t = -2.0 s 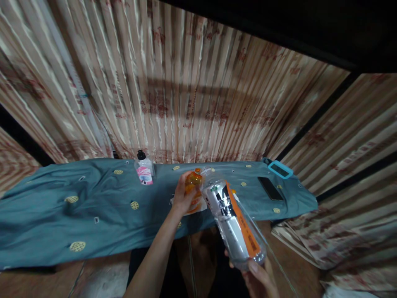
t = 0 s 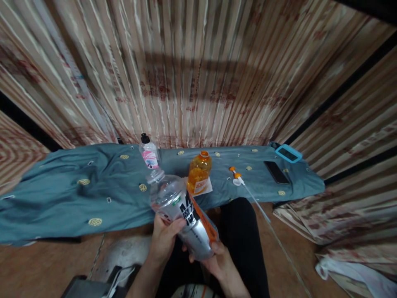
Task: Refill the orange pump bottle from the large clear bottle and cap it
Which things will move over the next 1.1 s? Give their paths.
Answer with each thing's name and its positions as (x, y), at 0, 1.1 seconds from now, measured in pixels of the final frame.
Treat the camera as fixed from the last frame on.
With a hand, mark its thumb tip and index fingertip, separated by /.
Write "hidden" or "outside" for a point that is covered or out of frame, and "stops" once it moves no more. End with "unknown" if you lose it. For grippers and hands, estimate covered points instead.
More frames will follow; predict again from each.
large clear bottle with orange and silver label: (183, 215) (244, 197)
left hand: (185, 216)/(178, 203) (218, 189)/(204, 169)
right hand: (211, 247)/(193, 226) (268, 223)/(259, 203)

